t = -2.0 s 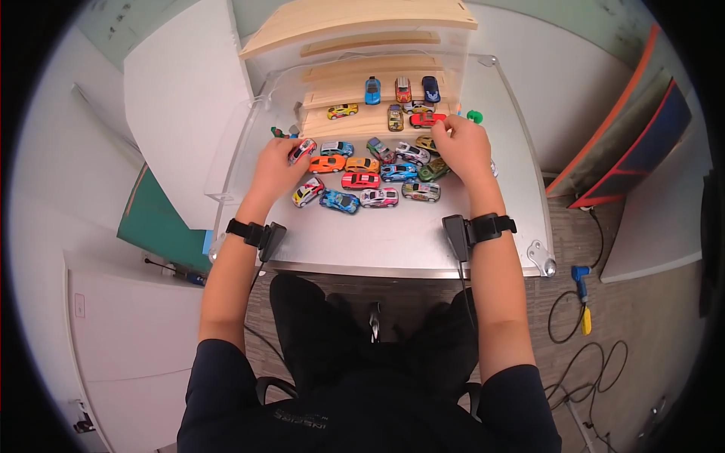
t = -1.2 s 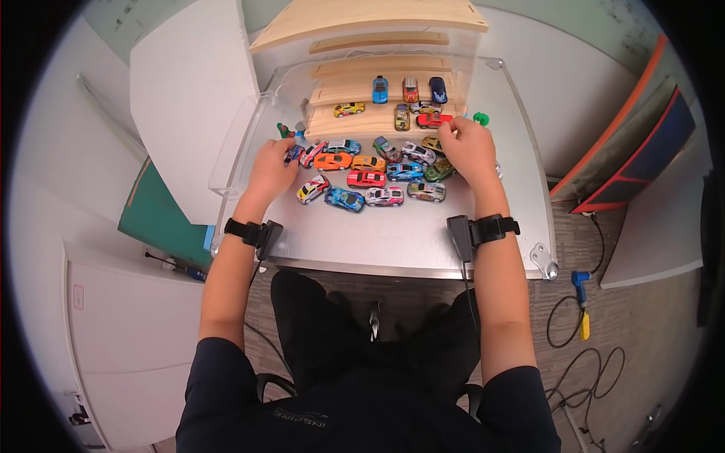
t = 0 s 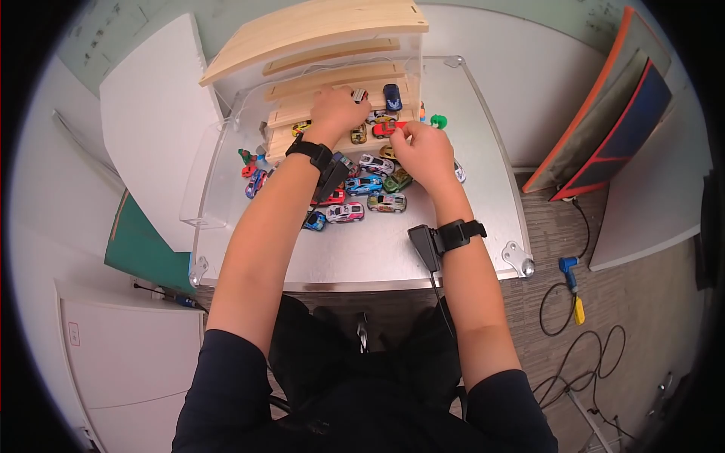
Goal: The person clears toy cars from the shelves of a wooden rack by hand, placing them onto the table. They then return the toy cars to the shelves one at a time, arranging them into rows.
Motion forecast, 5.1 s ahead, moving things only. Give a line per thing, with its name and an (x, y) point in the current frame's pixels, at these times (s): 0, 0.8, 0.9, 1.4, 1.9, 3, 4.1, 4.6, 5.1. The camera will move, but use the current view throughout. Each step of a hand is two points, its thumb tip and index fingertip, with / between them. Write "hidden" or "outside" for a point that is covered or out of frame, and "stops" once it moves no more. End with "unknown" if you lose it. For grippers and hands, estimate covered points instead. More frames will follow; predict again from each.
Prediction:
light blue toy car: hidden (319, 114) (301, 125) (238, 200) (239, 210) (245, 215) stops
red toy car with white roof: (359, 96) (331, 110) (315, 121) (247, 195) (258, 210) hidden hidden (265, 208) (265, 208)
olive and gold toy car: (359, 134) (359, 134) (359, 134) (359, 134) (359, 134) (358, 125) (394, 124) (425, 191) (420, 194)
red toy sports car: (387, 129) (387, 129) (387, 129) (387, 129) (387, 129) (387, 129) hidden (441, 180) (438, 194)
left hand: (368, 104)/(348, 94) (338, 118)/(328, 107) (320, 129)/(312, 117) (256, 200)/(251, 187) (250, 207)/(244, 187) (357, 140)/(348, 122) (391, 136)/(389, 119) (413, 198)/(428, 182) (411, 207)/(427, 186)
right hand: (396, 134)/(402, 142) (396, 134)/(400, 141) (395, 135)/(400, 141) (394, 135)/(401, 141) (396, 134)/(403, 138) (402, 129)/(407, 138) (425, 117)/(426, 125) (458, 106)/(452, 117) (454, 106)/(449, 117)

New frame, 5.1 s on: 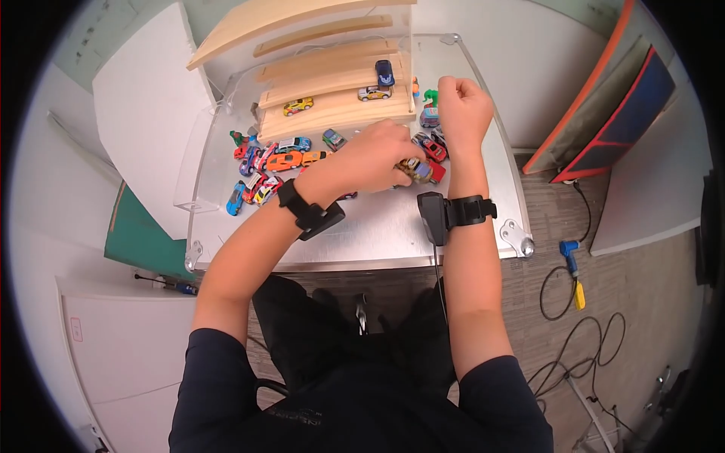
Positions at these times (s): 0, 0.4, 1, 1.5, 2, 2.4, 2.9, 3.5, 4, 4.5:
olive and gold toy car: (415, 170) (415, 184) stops
white and gold toy car: (375, 93) (375, 93) (375, 93) (375, 93) (375, 93) (380, 97) (355, 108) (351, 123) (352, 132) (359, 129)
left hand: (405, 183)/(421, 161) (405, 195)/(418, 175) (376, 96)/(364, 84) (378, 103)/(370, 89) (368, 108)/(359, 98) (377, 109)/(357, 105) (352, 116)/(342, 106) (343, 123)/(339, 114) (345, 136)/(338, 127) (352, 140)/(343, 131)
right hand: (448, 79)/(443, 90) (439, 81)/(435, 91) (434, 82)/(430, 93) (430, 83)/(428, 93) (428, 84)/(426, 94) (428, 83)/(426, 94) (426, 84)/(425, 95) (425, 86)/(422, 96) stops

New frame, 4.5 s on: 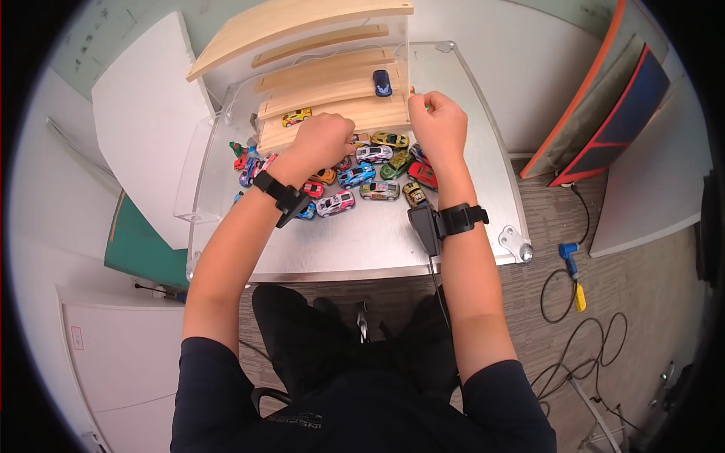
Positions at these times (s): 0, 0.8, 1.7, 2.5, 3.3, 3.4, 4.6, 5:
dark blue toy car: (382, 83) (382, 79) (318, 143) (326, 143) stops
yellow toy race car: (297, 117) (297, 117) (297, 117) (294, 117) (315, 111) (315, 111) (348, 104) (362, 101)
left hand: (351, 150)/(342, 141) (393, 95)/(371, 91) (302, 148)/(309, 129) (288, 129)/(283, 122) (302, 127)/(288, 118) (310, 127)/(299, 118) (323, 126)/(325, 109) (296, 107)/(297, 101)

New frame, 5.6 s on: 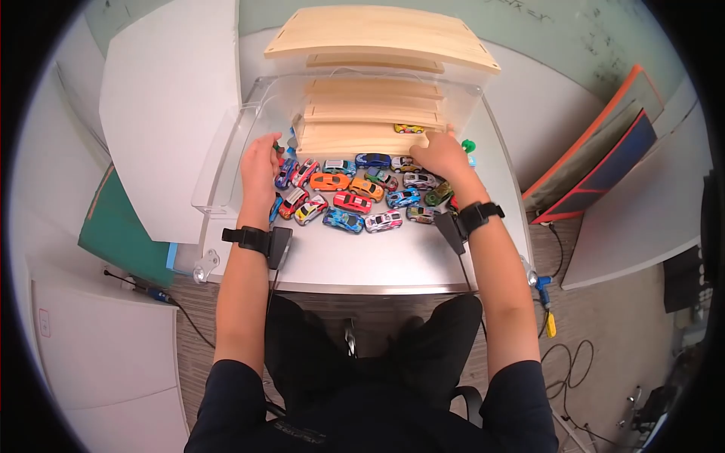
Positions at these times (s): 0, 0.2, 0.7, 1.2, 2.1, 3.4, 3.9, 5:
yellow toy race car: (409, 128) (409, 128) (394, 127) (373, 127) (334, 125) (337, 148) (358, 173) (484, 179)
left hand: (269, 137)/(280, 137) (280, 135)/(291, 137) (288, 136)/(297, 135) (292, 139)/(299, 139) (296, 141)/(303, 140) (293, 139)/(299, 138) stops
right hand: (417, 149)/(427, 144) (415, 148)/(424, 146) (413, 143)/(413, 137) (396, 144)/(394, 138) (361, 139)/(357, 131) (346, 155)/(358, 146) (370, 183)/(378, 171) (490, 188)/(496, 183)

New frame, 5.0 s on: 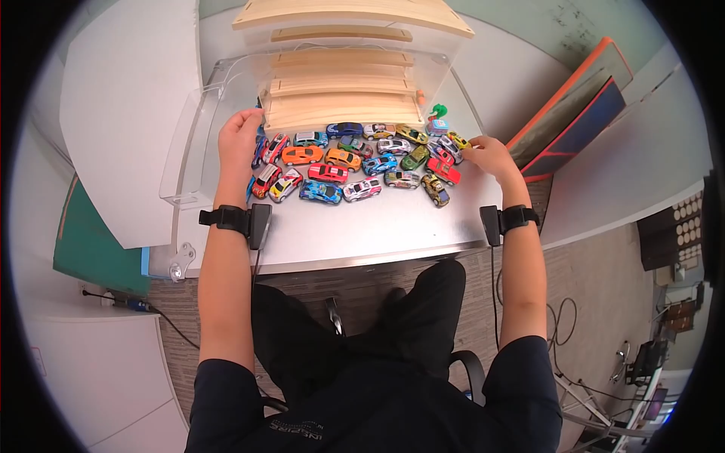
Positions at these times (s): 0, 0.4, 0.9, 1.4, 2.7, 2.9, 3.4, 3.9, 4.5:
left hand: (257, 115)/(262, 113) (257, 114)/(262, 113) (259, 114)/(264, 112) (265, 119)/(268, 120) (256, 121)/(257, 121) (256, 121)/(257, 121) (255, 121)/(257, 121) (259, 129)/(253, 127) (263, 131)/(256, 127)
right hand: (466, 150)/(470, 146) (461, 145)/(465, 138) (431, 116)/(432, 113) (407, 124)/(404, 125) (406, 127)/(408, 132) (406, 127)/(408, 132) (406, 126)/(407, 132) (409, 125)/(408, 130) (433, 118)/(431, 121)

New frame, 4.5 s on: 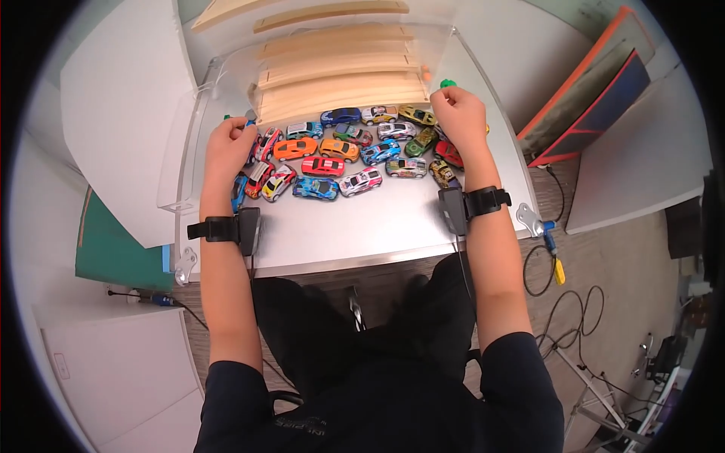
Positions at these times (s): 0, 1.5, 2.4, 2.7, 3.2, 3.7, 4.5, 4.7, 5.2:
yellow toy race car: (487, 129) hidden (469, 107) (469, 110) hidden hidden hidden hidden hidden
right hand: (437, 95)/(437, 99) (469, 106)/(474, 111) (468, 109)/(477, 114) (469, 111)/(479, 114) (461, 111)/(472, 115) (458, 104)/(471, 100) unknown

